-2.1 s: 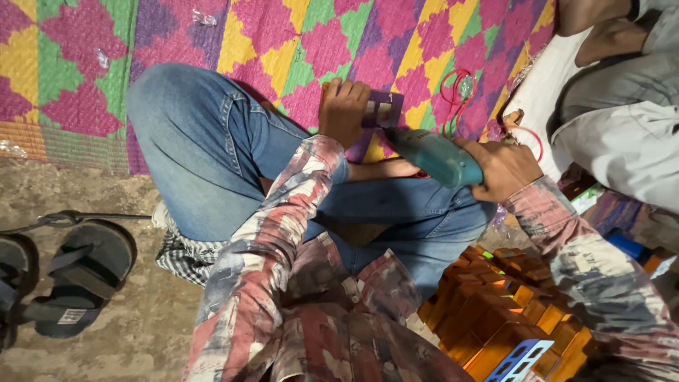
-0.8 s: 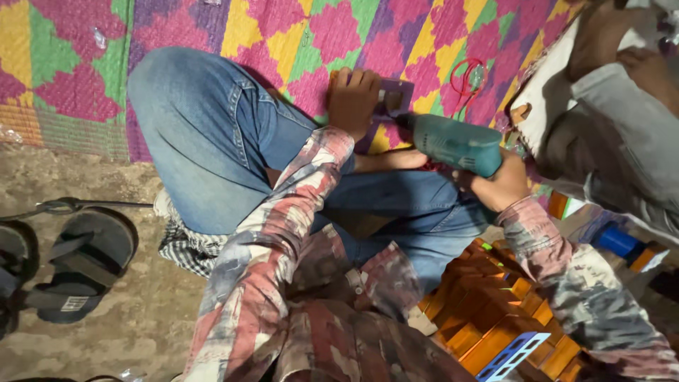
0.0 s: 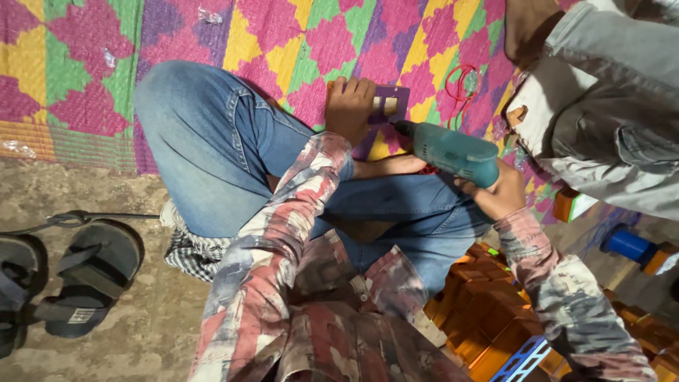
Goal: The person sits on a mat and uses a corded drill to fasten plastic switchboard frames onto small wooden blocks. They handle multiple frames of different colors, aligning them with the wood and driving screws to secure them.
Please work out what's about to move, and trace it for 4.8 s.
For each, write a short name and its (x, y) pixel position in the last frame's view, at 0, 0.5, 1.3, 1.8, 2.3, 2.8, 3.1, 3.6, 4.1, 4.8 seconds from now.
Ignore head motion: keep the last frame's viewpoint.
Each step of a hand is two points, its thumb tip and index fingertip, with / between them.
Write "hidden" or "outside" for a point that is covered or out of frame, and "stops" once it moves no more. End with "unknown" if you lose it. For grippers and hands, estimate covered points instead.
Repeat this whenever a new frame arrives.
left hand: (367, 111)/(372, 88) (367, 113)/(372, 90) (366, 118)/(372, 86) (366, 113)/(372, 86) (364, 118)/(370, 88) (362, 112)/(367, 92) (363, 105)/(369, 87) (364, 119)/(369, 92) (366, 108)/(371, 88) (340, 106)/(343, 88)
right hand: (467, 185)/(467, 165) (468, 187)/(465, 174) (461, 191)/(459, 178) (464, 192)/(462, 176) (463, 190)/(460, 171) (450, 184)/(449, 176) (450, 192)/(451, 177) (469, 194)/(468, 161) (470, 194)/(465, 171) (465, 202)/(465, 178)

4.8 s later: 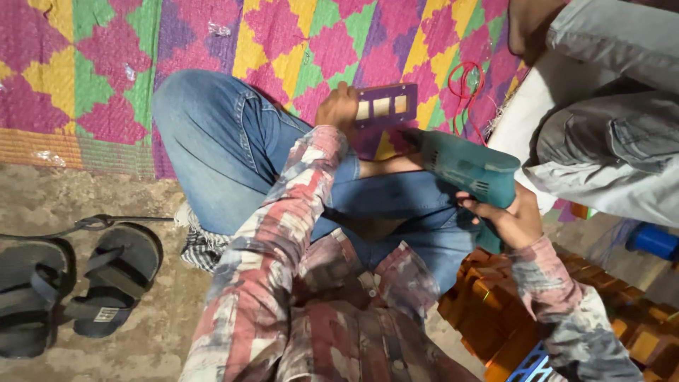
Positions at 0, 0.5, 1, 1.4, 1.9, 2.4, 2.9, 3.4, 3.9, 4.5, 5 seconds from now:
teal corded drill: (470, 168) (443, 157) (440, 154) (441, 152) (441, 152) (439, 152) (439, 151) (438, 153) (434, 156) (443, 138) (451, 140)
purple switchboard frame: (376, 107) (388, 104) (390, 105) (391, 104) (391, 104) (389, 104) (389, 103) (389, 106) (389, 108) (400, 115) (402, 114)
wooden box with pale interior: (379, 108) (391, 104) (393, 106) (394, 105) (395, 105) (393, 105) (392, 104) (392, 107) (392, 109) (402, 116) (404, 115)
left hand: (348, 115)/(350, 98) (361, 124)/(365, 90) (367, 120)/(368, 90) (376, 125)/(368, 92) (369, 121)/(368, 93) (370, 121)/(368, 93) (372, 129)/(366, 95) (373, 128)/(367, 96) (372, 131)/(367, 100) (365, 137)/(371, 102) (370, 132)/(373, 102)
right hand: (472, 206)/(472, 183) (446, 190)/(446, 173) (442, 185)/(447, 172) (444, 185)/(449, 172) (444, 185)/(449, 172) (444, 187)/(448, 172) (445, 186)/(448, 166) (445, 187)/(447, 166) (452, 191)/(453, 155) (468, 164)/(460, 132) (465, 169)/(471, 147)

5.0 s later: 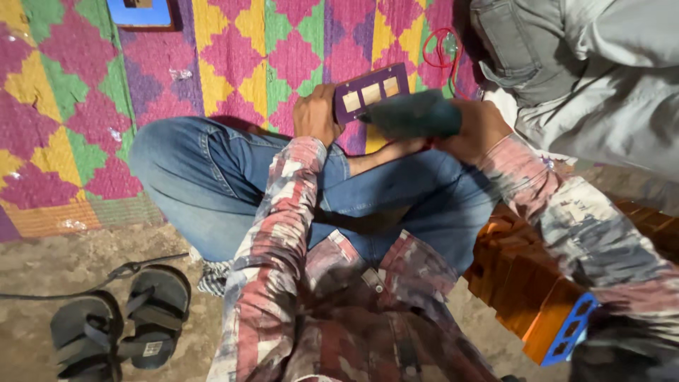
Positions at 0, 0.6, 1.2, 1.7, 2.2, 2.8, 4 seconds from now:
teal corded drill: (416, 117) (413, 97) (409, 96) (412, 92) (410, 94) (410, 93) (426, 83)
right hand: (435, 145)/(438, 120) (430, 134)/(431, 113) (426, 130)/(423, 116) (430, 128)/(429, 106) (427, 131)/(428, 107) (430, 131)/(429, 105) (440, 123)/(433, 113)

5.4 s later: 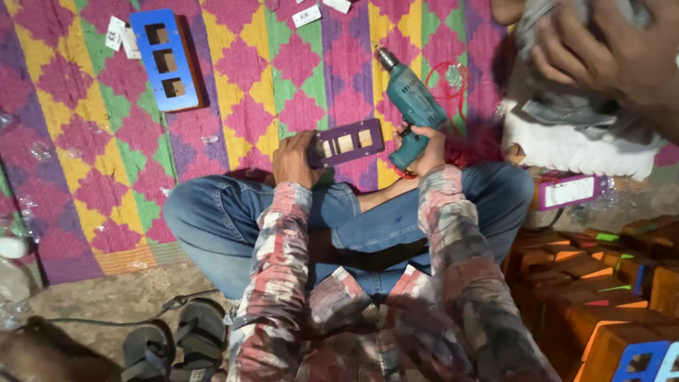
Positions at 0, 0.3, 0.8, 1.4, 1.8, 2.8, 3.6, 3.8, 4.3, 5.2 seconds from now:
purple switchboard frame: (344, 143) (349, 140) (348, 141) (345, 146) (347, 149) (354, 136) (257, 125) (235, 140) (235, 136) (206, 154)
wooden box with pale interior: (345, 145) (350, 142) (350, 143) (350, 143) (350, 143) (350, 143) (360, 136) (362, 132) (352, 112) (301, 136)
left hand: (320, 171)/(312, 131) (325, 164)/(314, 131) (305, 161)/(313, 141) (307, 151)/(305, 143) (306, 147)/(301, 143) (307, 152)/(311, 134) (231, 164)/(238, 165) (209, 179)/(216, 171) (205, 184)/(213, 175) (193, 203)/(197, 194)
right hand: (416, 129)/(406, 124) (402, 150)/(426, 125) (372, 140)/(375, 137) (375, 155)/(372, 145) (369, 152)/(371, 147) (390, 140)/(389, 133) (380, 160)/(372, 122) (379, 146)/(372, 115) (366, 133)/(366, 92) (284, 162)/(258, 131)

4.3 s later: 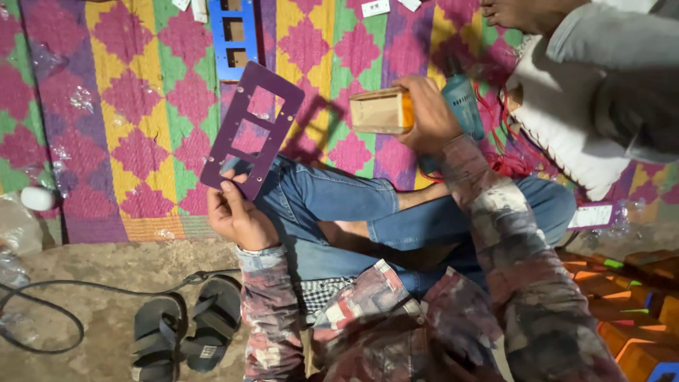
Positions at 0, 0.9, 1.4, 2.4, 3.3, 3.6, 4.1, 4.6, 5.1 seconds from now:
purple switchboard frame: (253, 133) (220, 155) (254, 149) (455, 175) (286, 55) outside outside (221, 23) (221, 23)
wooden box with pale interior: (382, 111) (323, 130) (408, 147) (443, 177) (290, 60) (243, 2) outside (219, 23) (219, 23)
blue switchboard frame: (634, 375) (634, 375) (634, 375) (634, 375) (634, 375) (634, 375) (634, 375) outside (564, 224)
orange-brown wooden box: (632, 355) (632, 355) (632, 355) (632, 355) (632, 355) (632, 355) (632, 355) (635, 290) (519, 221)
left hand: (223, 184)/(230, 174) (211, 202)/(215, 193) (231, 192)/(234, 182) (381, 168)/(359, 160) (249, 97)/(237, 114) (227, 22)/(236, 32) (333, 50)/(307, 43) (310, 60)/(309, 55) (344, 140)/(335, 122)
right hand: (394, 127)/(397, 82) (304, 155)/(277, 121) (401, 167)/(443, 112) (447, 206)/(470, 139) (406, 180)/(410, 129) (398, 191)/(398, 162) (442, 216)/(447, 198) (661, 300)/outside (587, 303)/(614, 295)

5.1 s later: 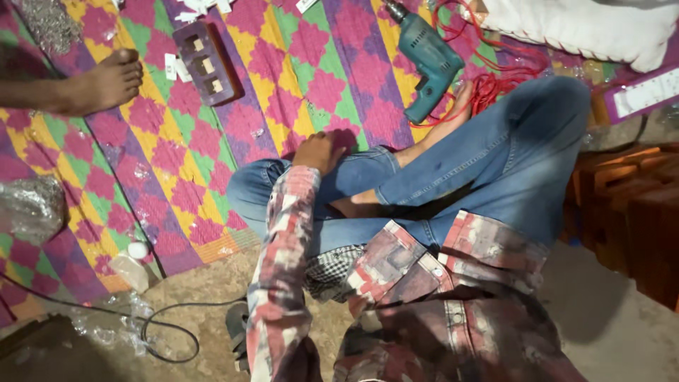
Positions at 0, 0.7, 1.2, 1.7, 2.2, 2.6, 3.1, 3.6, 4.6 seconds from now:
teal corded drill: (430, 55) (430, 55) (432, 74) (458, 65) (456, 72) (438, 120) (413, 132) (420, 127) (405, 86)
blue switchboard frame: (550, 199) (364, 145) (359, 132) (359, 135) (361, 133) (357, 132) (361, 133) (360, 130) (364, 125)
orange-brown wooden box: (524, 201) (369, 145) (367, 133) (367, 135) (368, 133) (369, 127) (374, 126) (374, 122) (377, 118)
left hand: (342, 149)/(332, 134) (307, 139)/(306, 125) (366, 163)/(345, 117) (354, 147)/(347, 114) (362, 150)/(348, 118) (366, 147)/(351, 116) (363, 127)/(355, 106) (365, 130)/(359, 105) (367, 116)/(365, 100)
right hand: (608, 283)/(641, 271) (365, 164)/(352, 154) (439, 101)/(478, 92) (454, 90)/(456, 90) (472, 88)/(457, 87) (475, 148)/(474, 145) (456, 157)/(447, 146) (464, 155)/(459, 144) (459, 96)/(487, 72)

